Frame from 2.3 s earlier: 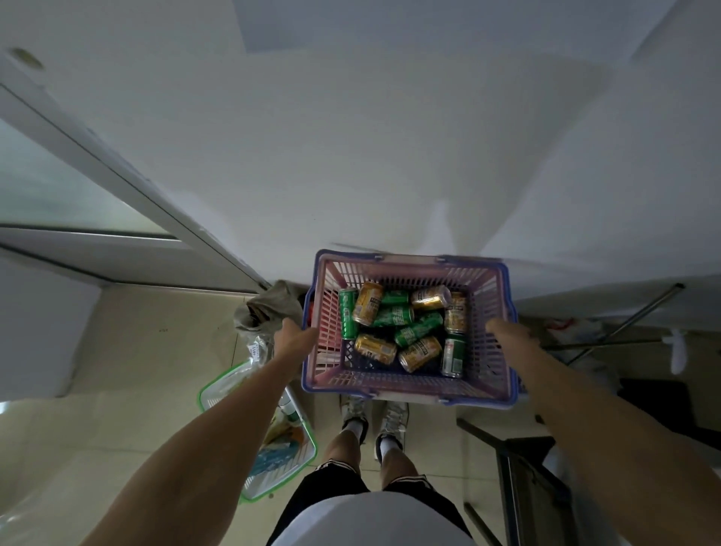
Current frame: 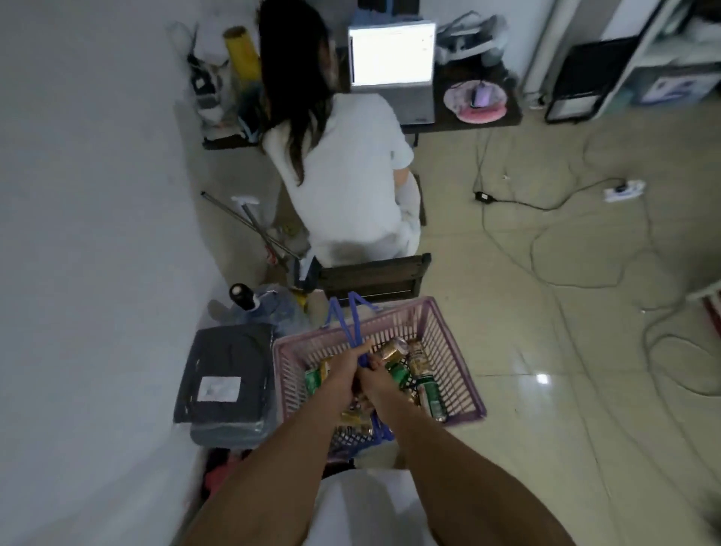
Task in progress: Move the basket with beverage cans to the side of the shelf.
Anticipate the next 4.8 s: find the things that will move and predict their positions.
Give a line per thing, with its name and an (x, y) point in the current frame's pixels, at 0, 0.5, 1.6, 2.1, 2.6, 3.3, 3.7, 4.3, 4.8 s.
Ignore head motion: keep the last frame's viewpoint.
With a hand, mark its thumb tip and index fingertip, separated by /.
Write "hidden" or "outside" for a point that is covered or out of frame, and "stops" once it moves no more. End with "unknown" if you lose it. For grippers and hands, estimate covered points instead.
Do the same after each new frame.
pink basket with blue handles: (377, 377) (535, 368) (701, 196) outside outside outside outside outside outside
left hand: (371, 347)/(370, 363) (548, 335)/(539, 347) outside outside outside outside outside outside outside
right hand: (362, 371)/(361, 369) (509, 348)/(503, 343) (700, 174)/(690, 180) outside outside outside outside outside outside

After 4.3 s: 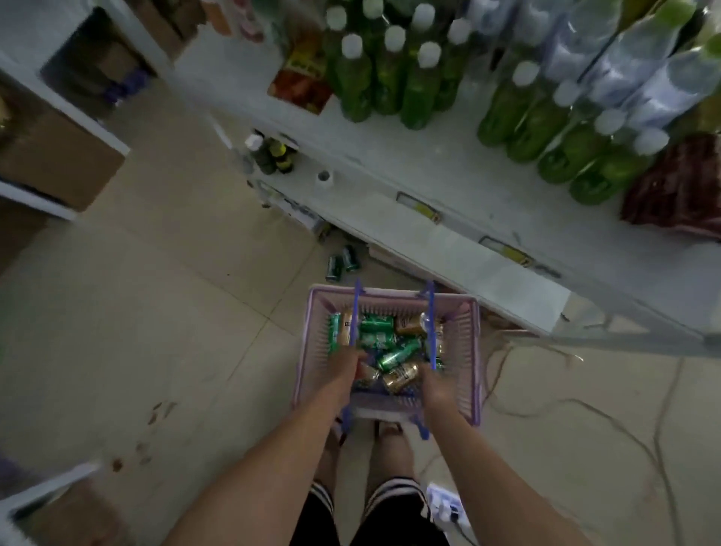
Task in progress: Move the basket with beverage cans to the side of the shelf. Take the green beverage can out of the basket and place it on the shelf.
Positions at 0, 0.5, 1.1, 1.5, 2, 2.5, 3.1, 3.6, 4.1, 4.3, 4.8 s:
pink basket with blue handles: (388, 355) (412, 344) (417, 327) (414, 327) (416, 324) (416, 331) stops
tall green soda can: (335, 332) (335, 332) (335, 332) (335, 332) (335, 332) (335, 332) (335, 332) (335, 332) (335, 332) (397, 319) (400, 322)
tall green soda can: (377, 340) (377, 340) (377, 340) (377, 340) (377, 340) (377, 340) (377, 340) (377, 340) (402, 318) (417, 314) (423, 302)
left hand: (363, 361)/(368, 360) (390, 326)/(390, 327) (370, 300)/(374, 305) (361, 318)/(340, 299) (365, 325)/(349, 303) (380, 317)/(373, 307) (412, 301)/(402, 300) (389, 292)/(388, 284) (390, 293)/(390, 275) (393, 298)/(394, 272) (397, 304)/(402, 282)
right hand: (420, 370)/(412, 384) (446, 359)/(439, 367) (467, 361)/(461, 371) (438, 366)/(469, 383) (436, 368)/(473, 377) (429, 353)/(432, 353) (409, 307)/(415, 311) (417, 312)/(417, 311) (407, 329)/(413, 302) (413, 324)/(422, 308) (414, 311)/(424, 293)

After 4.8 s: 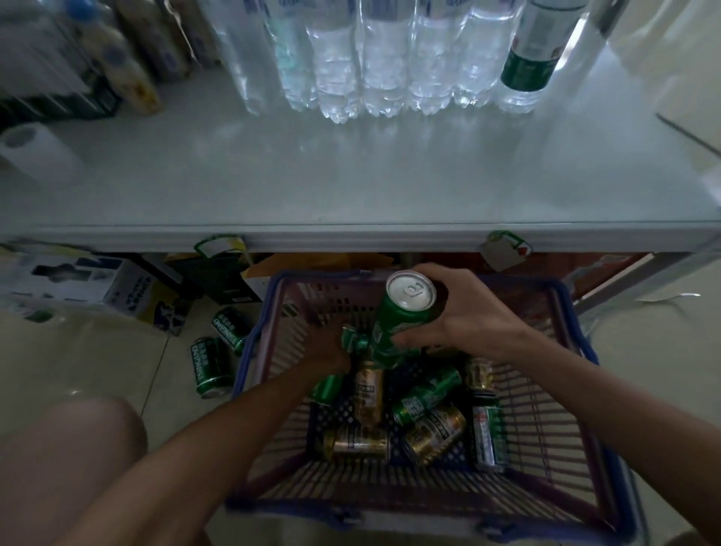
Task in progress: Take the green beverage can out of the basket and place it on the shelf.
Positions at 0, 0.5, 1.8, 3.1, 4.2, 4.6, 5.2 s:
tall green soda can: (332, 377) (366, 312) (289, 100) (285, 104) stops
tall green soda can: (402, 319) (483, 217) (378, 110) (333, 96) stops
tall green soda can: (360, 341) (360, 341) (360, 341) (360, 341) (393, 356) (380, 338) (400, 300)
tall green soda can: (427, 395) (427, 395) (427, 395) (427, 395) (424, 385) (459, 303) (521, 161)
left hand: (356, 362)/(345, 320) (388, 324)/(416, 252) (315, 150)/(294, 117) (376, 343)/(365, 334) (388, 377)/(380, 343) (383, 361)/(379, 314) (380, 287)/(374, 255)
right hand: (391, 341)/(392, 283) (484, 173)/(475, 154) (340, 113)/(369, 49) (444, 367)/(444, 361) (447, 400)/(417, 356) (446, 348)/(446, 273) (467, 232)/(488, 167)

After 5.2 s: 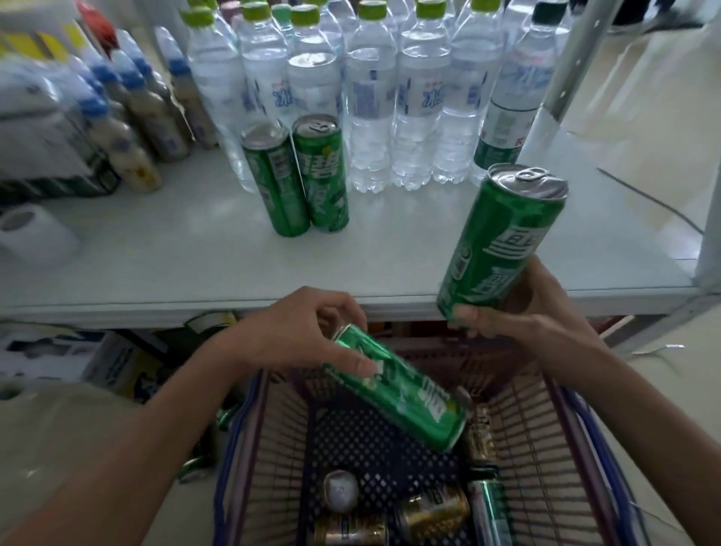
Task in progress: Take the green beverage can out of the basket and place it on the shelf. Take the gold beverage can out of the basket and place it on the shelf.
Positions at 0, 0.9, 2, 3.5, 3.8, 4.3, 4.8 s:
tall green soda can: (397, 386) (392, 175) (379, 176) stops
tall green soda can: (501, 244) (473, 191) (425, 176) stops
left hand: (375, 367)/(367, 330) (421, 154)/(393, 106) (383, 257)/(391, 215) (346, 507)/(360, 472) (338, 506)/(347, 494) (334, 500)/(358, 457) (344, 528)/(380, 469)
right hand: (457, 313)/(471, 250) (422, 241)/(454, 195) (410, 225)/(433, 191) (476, 506)/(466, 486) (478, 489)/(453, 466) (490, 525)/(484, 506) (492, 545)/(436, 470)

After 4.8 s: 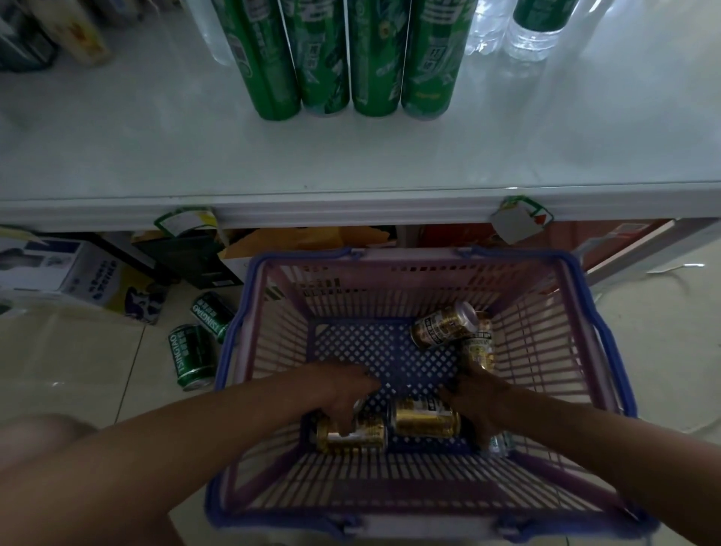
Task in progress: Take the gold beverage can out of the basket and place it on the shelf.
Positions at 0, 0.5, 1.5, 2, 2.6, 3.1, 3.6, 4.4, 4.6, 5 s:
gold beverage can: (354, 403) (356, 402) (359, 348) (319, 139) (235, 65) (246, 78) (246, 82) stops
gold beverage can: (426, 418) (425, 416) (443, 294) (469, 82) (375, 67) (317, 68) (322, 83) stops
gold beverage can: (444, 325) (444, 325) (444, 325) (444, 325) (444, 325) (444, 325) (444, 325) (444, 325) (430, 330) (430, 331)
left hand: (346, 428)/(381, 379) (351, 406)/(377, 371) (353, 374)/(372, 342) (319, 151)/(339, 127) (273, 57)/(241, 30) (297, 108)/(253, 80) (303, 145)/(263, 105) (349, 328)/(333, 333) (353, 401)/(353, 387) (347, 454)/(363, 412)
right hand: (486, 444)/(436, 380) (456, 444)/(428, 381) (447, 344)/(431, 268) (432, 178)/(432, 115) (330, 136)/(378, 74) (295, 125)/(336, 79) (299, 154)/(346, 103) (385, 295)/(390, 298) (441, 329)/(427, 313) (445, 330)/(428, 302)

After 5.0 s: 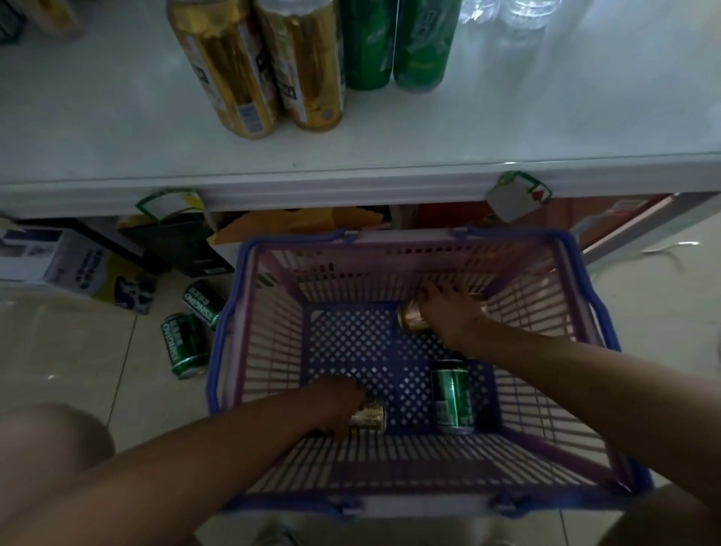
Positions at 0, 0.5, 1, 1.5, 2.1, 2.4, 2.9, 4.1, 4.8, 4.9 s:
gold beverage can: (358, 414) (381, 377) (422, 129) (414, 46) (387, 47) (386, 55) stops
gold beverage can: (426, 314) (400, 260) outside (497, 42) (468, 40) stops
gold beverage can: (476, 332) (476, 332) (476, 332) (476, 332) (476, 332) (476, 332) (471, 318) (634, 130) (554, 10) (535, 2)
short green can with white label: (453, 395) (453, 395) (453, 395) (453, 395) (453, 395) (453, 395) (457, 394) (527, 207) (655, 54) (652, 59)
left hand: (345, 437)/(360, 396) (367, 406)/(382, 359) (414, 215)/(422, 102) (447, 107)/(393, 45) (420, 103)/(357, 112) (412, 141)/(374, 157) (471, 397)/(438, 378) (510, 272)/(484, 179) (603, 157)/(549, 51) (606, 155)/(553, 54)
right hand: (441, 313)/(424, 285) (396, 308)/(386, 221) (483, 68)/outside (455, 98)/(470, 77) (434, 101)/(476, 73) (466, 136)/(495, 113) (460, 336)/(472, 327) (602, 195)/(615, 110) (528, 59)/(553, 13) (516, 59)/(541, 3)

